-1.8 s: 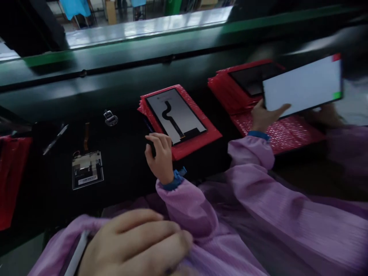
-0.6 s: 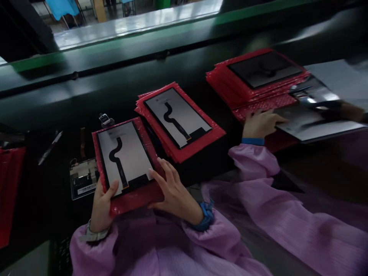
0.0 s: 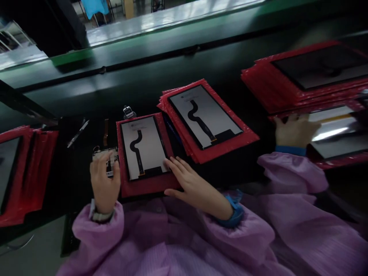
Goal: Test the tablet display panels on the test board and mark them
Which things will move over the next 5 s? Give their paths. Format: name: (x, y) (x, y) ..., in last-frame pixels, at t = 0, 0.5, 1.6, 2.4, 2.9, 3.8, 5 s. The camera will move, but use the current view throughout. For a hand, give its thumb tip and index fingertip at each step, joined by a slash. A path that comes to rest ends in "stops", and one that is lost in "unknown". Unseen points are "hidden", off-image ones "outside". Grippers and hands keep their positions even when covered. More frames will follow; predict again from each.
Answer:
blue marker pen: (173, 132) hidden (169, 159) (170, 167) (179, 154) (169, 165) (169, 168)
blue pen cap: hidden hidden (140, 162) (129, 142) (134, 148) (137, 149) (142, 168)
left hand: (117, 159)/(114, 150) (114, 134)/(104, 121) (154, 161)/(149, 171) (132, 142)/(136, 142) (139, 149)/(143, 148) (140, 150)/(145, 149) (144, 171)/(148, 154)
right hand: (162, 190)/(163, 158) (171, 132)/(170, 128) (144, 159)/(143, 167) (147, 162)/(159, 169) (156, 149)/(164, 157) (149, 160)/(158, 169) (148, 159)/(142, 166)

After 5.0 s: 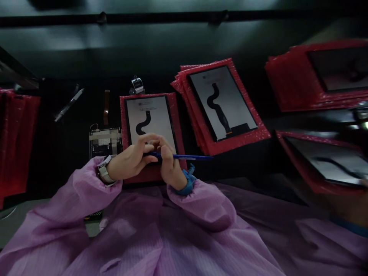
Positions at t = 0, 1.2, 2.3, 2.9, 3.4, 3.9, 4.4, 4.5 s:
blue marker pen: (181, 157) (183, 121) stops
orange flex test cable: (106, 107) (103, 99) (130, 127) (133, 129) (134, 128) (133, 128) (113, 123) (113, 123)
left hand: (157, 160)/(164, 140) (108, 102)/(113, 113) (129, 126)/(128, 133) (131, 130)/(132, 135) (132, 130)/(132, 135) (136, 129)/(134, 132) (92, 110)/(110, 102) (76, 107)/(98, 95)
right hand: (160, 145)/(150, 153) (140, 137)/(139, 113) (139, 127)/(142, 135) (139, 129)/(141, 135) (139, 129)/(142, 136) (138, 130)/(139, 135) (140, 101)/(138, 83) (139, 96)/(137, 80)

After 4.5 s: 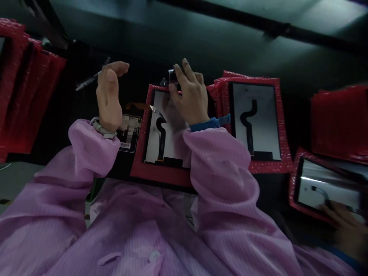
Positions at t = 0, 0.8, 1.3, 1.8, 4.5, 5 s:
left hand: (109, 72)/(131, 69) (131, 152)/(133, 138) (129, 149)/(133, 134) (137, 154)/(142, 146) unknown
right hand: (170, 85)/(174, 67) (183, 158)/(187, 140) (183, 160)/(195, 142) (184, 161)/(190, 145) (147, 139)/(163, 90) (175, 154)/(182, 134)

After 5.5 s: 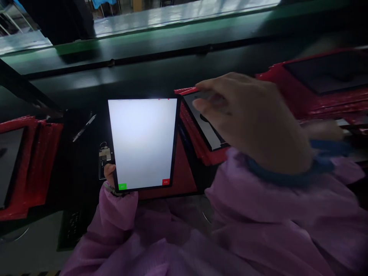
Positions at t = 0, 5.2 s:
tablet display panel with black ribbon: (144, 143) (144, 134)
left hand: (113, 161)/(122, 147) (113, 151)/(123, 146)
right hand: (197, 102)/(194, 93) (164, 108)/(159, 110)

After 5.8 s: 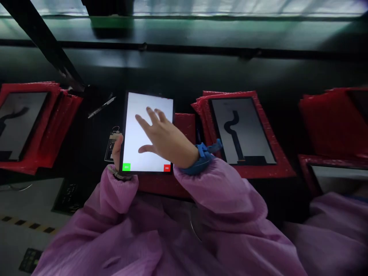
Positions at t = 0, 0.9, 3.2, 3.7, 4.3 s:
tablet display panel with black ribbon: (148, 133) (156, 137) (167, 147) (169, 150) (169, 150)
left hand: (122, 133)/(136, 129) (150, 130)/(151, 123) (142, 163)/(143, 150) (135, 135)/(138, 129) (140, 142)/(140, 145)
right hand: (140, 151)/(135, 120) (155, 101)/(155, 81) (184, 124)/(182, 117) (138, 144)/(139, 144) (144, 146)/(146, 148)

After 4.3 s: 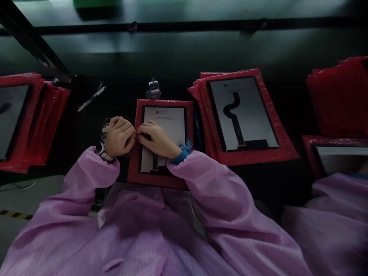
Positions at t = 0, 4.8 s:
left hand: (134, 134)/(134, 137) (185, 100)/(187, 87)
right hand: (138, 137)/(140, 140) (227, 147)/(220, 149)

